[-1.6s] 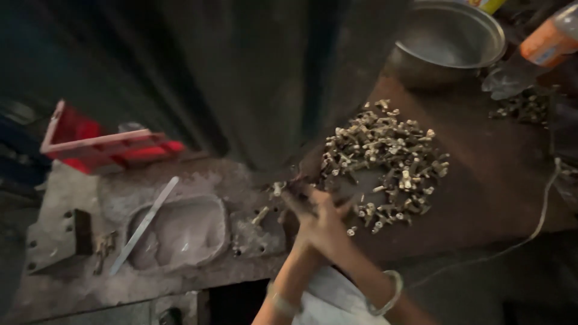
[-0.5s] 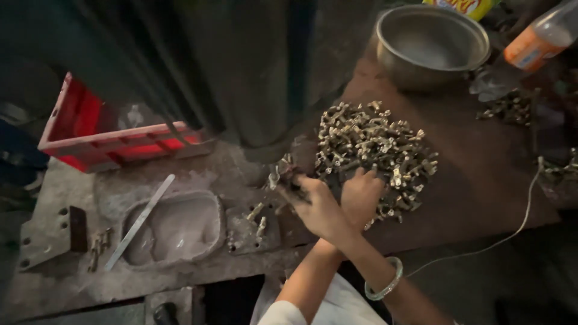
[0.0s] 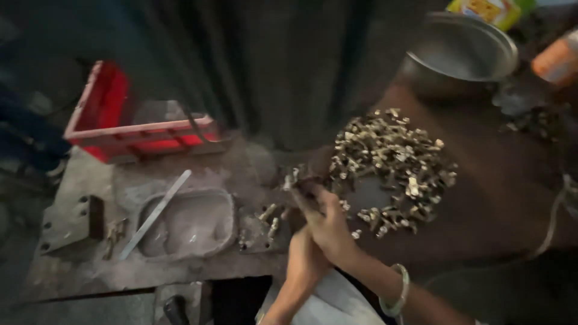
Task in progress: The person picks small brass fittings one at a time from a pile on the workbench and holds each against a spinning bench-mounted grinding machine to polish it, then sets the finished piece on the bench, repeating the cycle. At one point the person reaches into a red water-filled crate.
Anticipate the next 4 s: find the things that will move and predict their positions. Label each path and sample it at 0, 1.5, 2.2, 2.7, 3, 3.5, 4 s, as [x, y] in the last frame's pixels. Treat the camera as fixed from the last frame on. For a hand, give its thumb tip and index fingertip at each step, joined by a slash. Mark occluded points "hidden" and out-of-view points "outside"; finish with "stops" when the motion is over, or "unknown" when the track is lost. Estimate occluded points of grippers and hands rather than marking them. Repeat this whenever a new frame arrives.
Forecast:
brass tee fitting: [289, 181] [290, 179] [291, 180] [295, 189] [296, 194] hidden hidden
brass tee fitting: [267, 212] [267, 212] [254, 226] [268, 188] [252, 201] [256, 214] [256, 214]
left hand: [334, 243]/[332, 231] [264, 251]/[255, 247] [246, 234]/[247, 221] [243, 200]/[223, 181] [242, 207]/[246, 189] [180, 215]/[176, 191] [309, 271]/[309, 258]
right hand: [297, 194]/[297, 179] [292, 190]/[286, 186] [292, 187]/[286, 185] [299, 188]/[293, 177] [313, 215]/[310, 199] [332, 281]/[333, 257] [419, 215]/[429, 227]

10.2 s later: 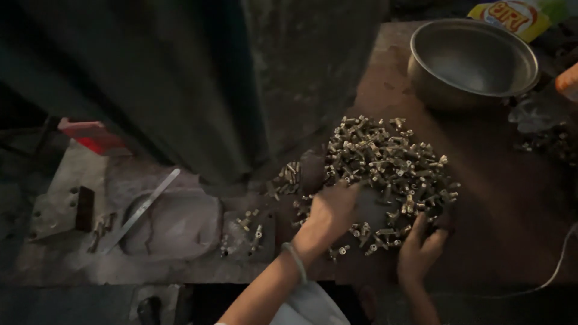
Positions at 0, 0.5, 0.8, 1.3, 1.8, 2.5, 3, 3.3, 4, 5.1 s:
small brass pin: hidden hidden hidden hidden [301, 236] [310, 241] [324, 211] [307, 214] hidden hidden
left hand: [352, 209]/[354, 198] [364, 203]/[366, 198] [359, 172]/[359, 175] [361, 177]/[362, 172] [297, 246]/[293, 239] [300, 253]/[300, 242] [317, 225]/[317, 216] [355, 189]/[358, 171] [362, 171]/[371, 151] [374, 135]/[370, 129]
right hand: [422, 216]/[435, 213] [421, 217]/[433, 213] [421, 216]/[433, 212] [420, 217]/[430, 214] [398, 228]/[408, 221] [340, 224]/[333, 209] [364, 239]/[407, 212] [354, 239]/[411, 206] [351, 236]/[399, 210] [350, 235]/[392, 223]

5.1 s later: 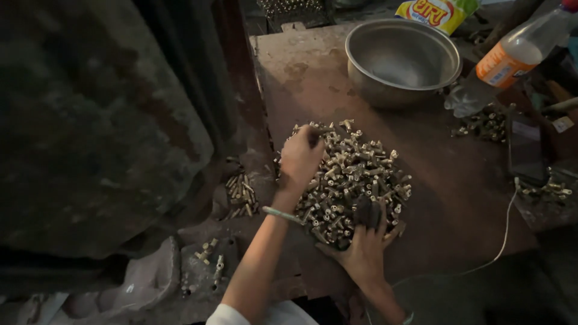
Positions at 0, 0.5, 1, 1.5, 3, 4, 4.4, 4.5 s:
left hand: [323, 143]/[319, 138] [312, 165]/[317, 162] [317, 158]/[318, 158] [317, 156]/[319, 157] [275, 231]/[278, 223] [332, 145]/[322, 130] [323, 129]/[323, 122] [319, 123]/[320, 120]
right hand: [319, 246]/[358, 226] [318, 247]/[363, 209] [318, 246]/[360, 211] [318, 246]/[362, 209] [319, 247]/[360, 206] [321, 246]/[360, 206] [322, 245]/[362, 205] [322, 243]/[360, 211]

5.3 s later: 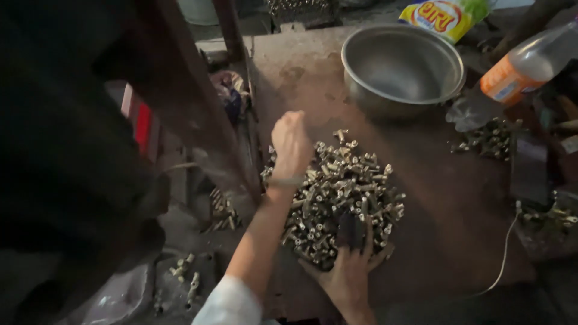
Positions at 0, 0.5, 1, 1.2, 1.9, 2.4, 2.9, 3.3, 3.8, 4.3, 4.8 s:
brass tee fitting: [182, 266] [182, 266] [182, 266] [182, 266] [182, 266] [182, 266] [182, 266] [182, 266] [182, 266] [179, 269] [210, 247]
left hand: [300, 129]/[301, 123] [263, 245]/[267, 230] [309, 181]/[308, 178] [313, 186]/[312, 180] [314, 151]/[316, 152] [289, 136]/[289, 137] [260, 247]/[263, 234] [250, 256]/[252, 246] [264, 296]/[267, 277] outside [170, 289]/[153, 273]
right hand: [300, 262]/[347, 220] [300, 264]/[348, 223] [299, 264]/[341, 226] [300, 264]/[342, 226] [299, 264]/[341, 229] [301, 263]/[342, 229] [299, 266]/[346, 223] [300, 269]/[348, 225] [299, 271]/[345, 232] [200, 302]/[186, 294] [223, 267]/[221, 248]

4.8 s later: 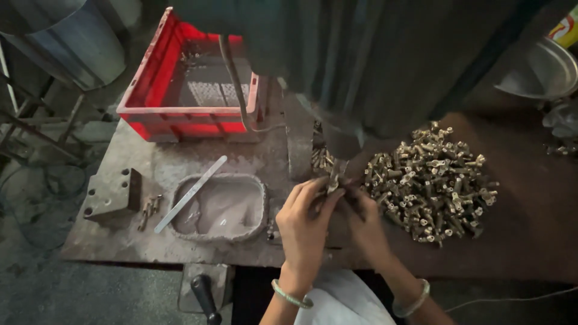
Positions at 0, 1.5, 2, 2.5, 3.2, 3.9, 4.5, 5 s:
brass tee fitting: [334, 181] [325, 174] [327, 172] [333, 177] [332, 177] [330, 179] [341, 182] [349, 184]
brass tee fitting: hidden [287, 205] [287, 205] [287, 205] [287, 205] [302, 195] [321, 182] [315, 167]
small brass pin: hidden [361, 220] hidden hidden [291, 243] hidden hidden hidden
left hand: [334, 193]/[323, 178] [357, 236]/[359, 227] [301, 263]/[305, 244] [246, 226]/[251, 219] [288, 251]/[284, 246] [289, 213]/[289, 197] [307, 211]/[307, 190] [300, 191]/[284, 174]
right hand: [339, 203]/[335, 188] [334, 188]/[325, 182] [331, 186]/[326, 179] [332, 187]/[328, 178] [332, 189]/[327, 180] [333, 190]/[327, 184] [338, 199]/[334, 193] [343, 192]/[339, 182]

